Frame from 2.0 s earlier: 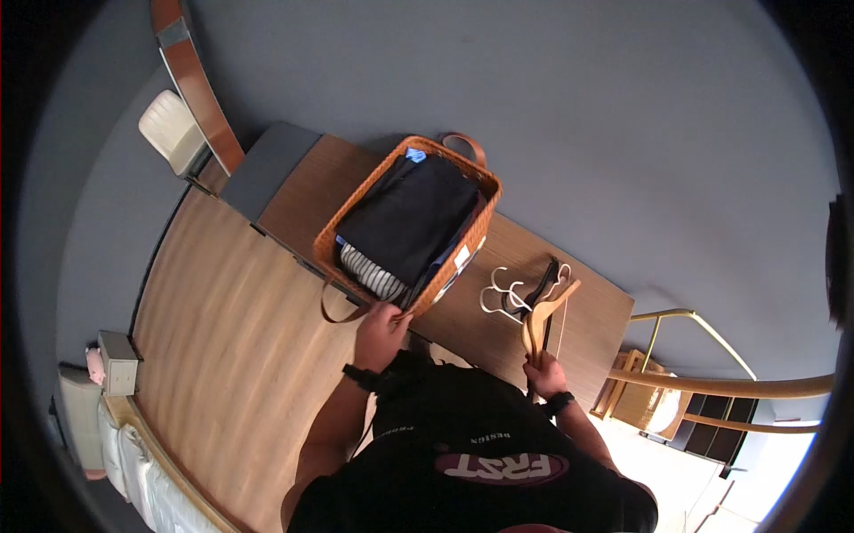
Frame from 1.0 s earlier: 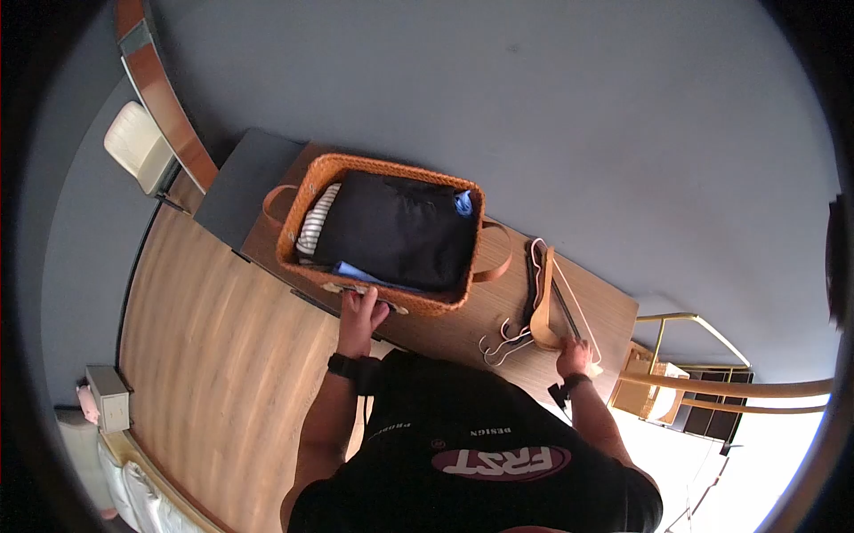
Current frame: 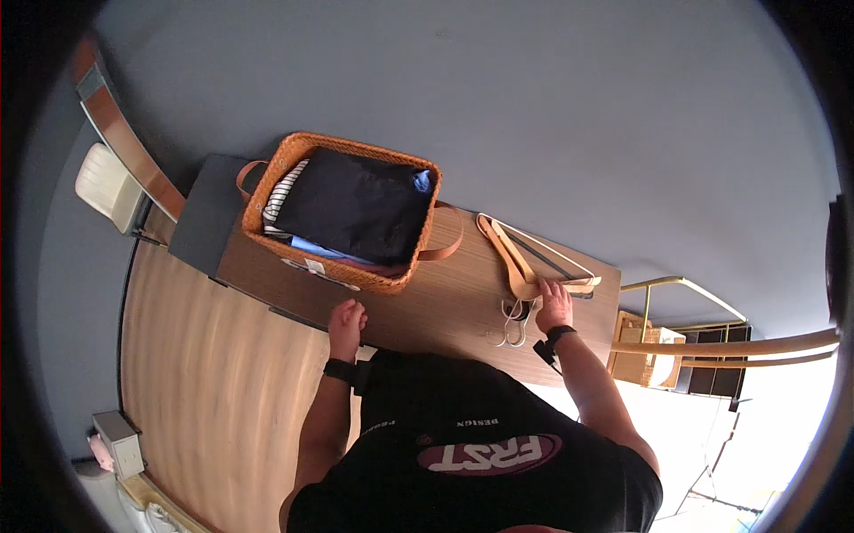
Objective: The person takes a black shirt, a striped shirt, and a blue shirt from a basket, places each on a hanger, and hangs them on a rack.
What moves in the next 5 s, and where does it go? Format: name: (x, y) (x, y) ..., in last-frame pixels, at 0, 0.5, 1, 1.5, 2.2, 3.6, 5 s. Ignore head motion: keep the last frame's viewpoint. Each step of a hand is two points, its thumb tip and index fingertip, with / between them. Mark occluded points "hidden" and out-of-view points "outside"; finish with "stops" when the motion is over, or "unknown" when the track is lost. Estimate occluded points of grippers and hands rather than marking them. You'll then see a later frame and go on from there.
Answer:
wooden hanger: (524, 286) (510, 288) (518, 281) (555, 349) (594, 341) outside outside
wooden hanger: (519, 288) (514, 270) stops
thin pink hanger: (536, 266) (517, 260) stops
black long-sleeved shirt: (352, 205) (352, 205) (350, 202) (358, 198) (252, 135) (376, 511) outside
left hand: (359, 305)/(355, 302) (376, 326)/(376, 316) (392, 251)/(382, 240) (361, 194)/(355, 194) unknown
right hand: (547, 306)/(543, 279) (529, 292)/(522, 270) (554, 293)/(549, 283) (564, 365)/(569, 355) (587, 348)/(588, 343) outside outside

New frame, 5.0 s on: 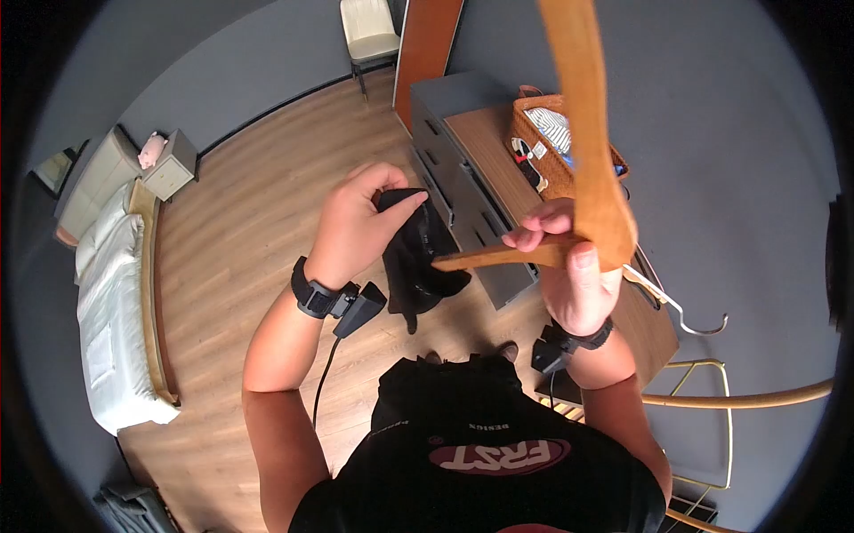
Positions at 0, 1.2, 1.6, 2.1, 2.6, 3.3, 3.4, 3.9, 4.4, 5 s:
wooden hanger: (603, 227) (528, 262) (532, 297) (561, 306) (623, 346) (679, 420) (689, 442) hidden hidden hidden
black long-sleeved shirt: (416, 260) (415, 259) (461, 279) (512, 324) (593, 368) (664, 448) (668, 463) (721, 520) (747, 482) (724, 429)
left hand: (417, 199)/(401, 196) (347, 179)/(341, 181) (439, 217)/(428, 212) (504, 295)/(503, 271) (615, 337)/(617, 320) (705, 428)/(709, 414) (706, 440)/(720, 422) (541, 381)/(537, 379) (462, 364)/(455, 362) (405, 353)/(403, 356)
right hand: (589, 253)/(537, 218) (514, 278)/(511, 271) (528, 302)/(526, 293) (567, 311)/(568, 300) (674, 387)/(684, 363) (695, 496)/(697, 493) (694, 510)/(696, 510) unknown

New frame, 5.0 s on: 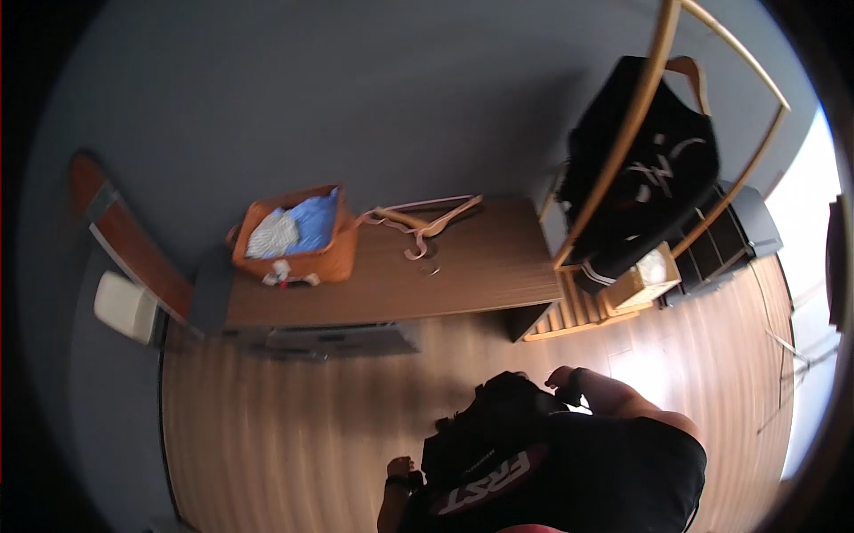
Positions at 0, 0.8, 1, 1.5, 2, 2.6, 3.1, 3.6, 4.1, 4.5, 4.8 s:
striped shirt: (272, 235) (272, 235) (272, 235) (273, 233) (275, 238) (274, 238) (271, 238) (243, 203) (342, 284) (355, 272) (348, 285)
left hand: (413, 459)/(416, 461) (415, 476)/(415, 478) (324, 406)/(326, 414) (290, 234)/(286, 230) (279, 239)/(276, 237) (274, 231)/(274, 232) (246, 205)/(242, 207) (192, 149)/(195, 150) (310, 239)/(312, 234) (342, 296)/(343, 299) (285, 294)/(289, 295)
right hand: (544, 387)/(548, 386) (438, 301)/(438, 300) (444, 285)/(446, 286) (444, 279)/(446, 281) (446, 281)/(447, 281) (448, 280)/(447, 280) (449, 283)/(448, 283) (435, 279)/(435, 279) (341, 271)/(328, 260) (355, 253)/(345, 249) (389, 263)/(378, 260)

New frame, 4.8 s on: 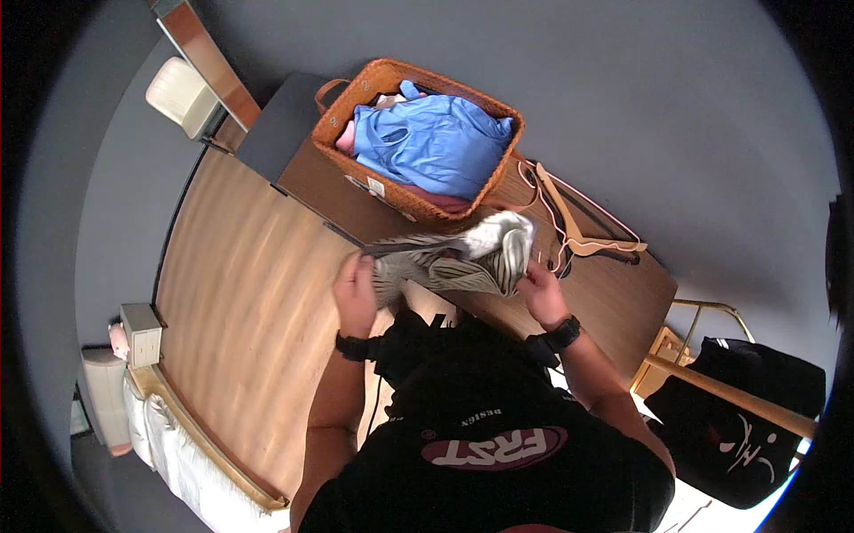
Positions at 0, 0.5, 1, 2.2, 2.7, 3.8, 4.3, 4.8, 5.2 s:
wooden hanger: (579, 244) (579, 240) (578, 238) (582, 256) (575, 266) (592, 286) (643, 319) (511, 389) (399, 434)
thin pink hanger: (575, 227) (575, 227) (577, 228) (568, 273) (512, 276) stops
striped shirt: (451, 263) (347, 265) (364, 290) (377, 294) (379, 291) (370, 294) (349, 314) (351, 378) (376, 404)
left hand: (364, 260)/(369, 257) (302, 276)/(309, 263) (304, 301)/(310, 297) (330, 300)/(332, 296) (333, 296)/(335, 292) (318, 305)/(322, 295) (298, 331)/(295, 324) (318, 386)/(314, 375) (334, 433)/(329, 427)
right hand: (518, 283)/(508, 268) (582, 257)/(586, 233) (579, 248)/(580, 238) (554, 298)/(550, 290) (590, 273)/(596, 267) (599, 303)/(603, 286) (630, 333)/(655, 308) (508, 403)/(506, 371) (388, 444)/(383, 413)

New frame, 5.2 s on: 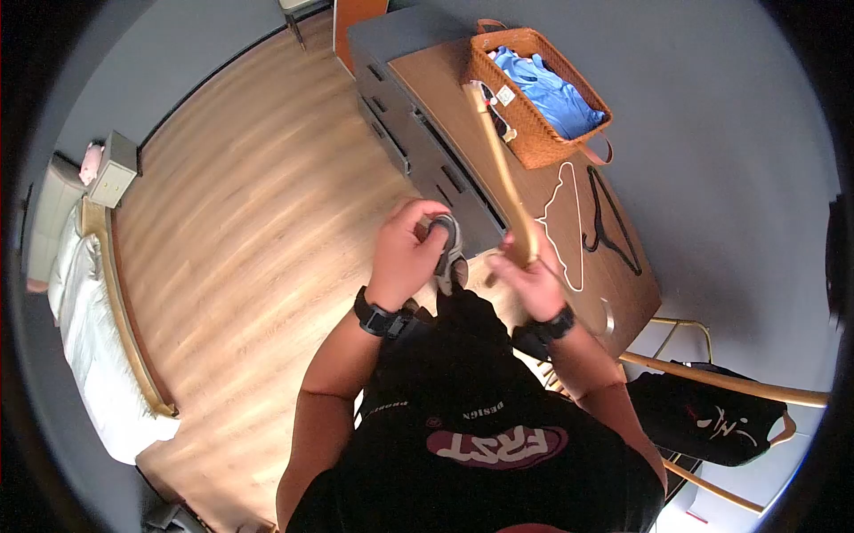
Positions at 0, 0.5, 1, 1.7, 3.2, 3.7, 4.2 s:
wooden hanger: (523, 240) (496, 225) (528, 235) (580, 232) (507, 257) (542, 271) (552, 278)
striped shirt: (447, 248) (465, 247) (468, 263) (421, 255) (431, 263) (453, 264) (465, 278)
left hand: (442, 223)/(444, 211) (439, 241)/(445, 222) (418, 240)/(426, 225) (412, 214)/(422, 196) (369, 190)/(373, 175) (363, 216)/(374, 204) (370, 235)/(385, 215)
right hand: (492, 260)/(509, 217) (490, 244)/(495, 205) (509, 257)/(519, 218) (576, 237)/(553, 237) (505, 273)/(500, 246) (544, 289)/(532, 274) (563, 295)/(549, 278)

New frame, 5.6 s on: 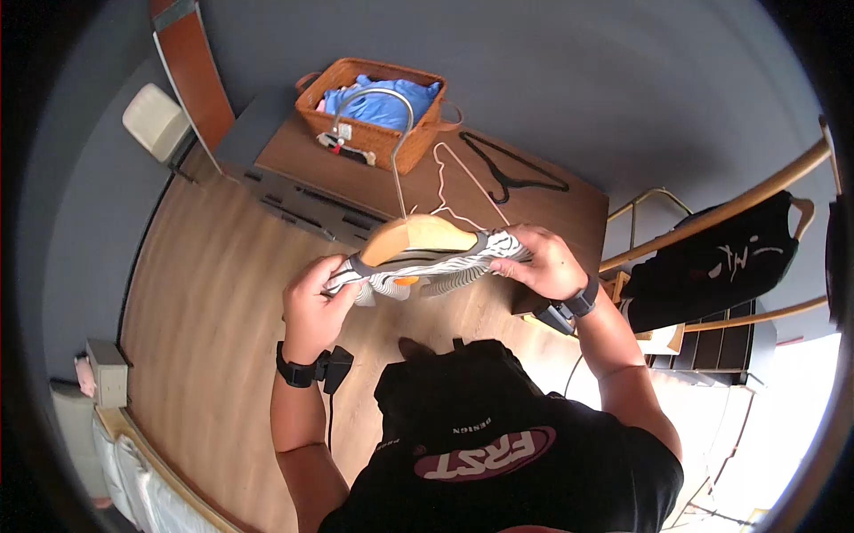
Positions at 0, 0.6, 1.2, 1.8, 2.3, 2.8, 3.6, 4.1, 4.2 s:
wooden hanger: (416, 232) (627, 242) (750, 384) (825, 278) (815, 237) (815, 237) hidden hidden hidden
striped shirt: (424, 270) (589, 283) (718, 389) (796, 309) (794, 291) (794, 291) hidden hidden hidden
left hand: (358, 283)/(349, 265) (539, 268)/(532, 248) (530, 335)/(523, 323) (520, 340)/(512, 326) (454, 349)/(444, 338) (405, 344)/(395, 336) (330, 257)/(329, 253) (362, 108)/(359, 102) (361, 114)/(357, 106)
right hand: (497, 268)/(500, 239) (659, 295)/(663, 280) (739, 420)/(739, 416) (813, 330)/(812, 335) (800, 329)/(805, 330) (513, 325)/(511, 309) (471, 233)/(471, 221) stops

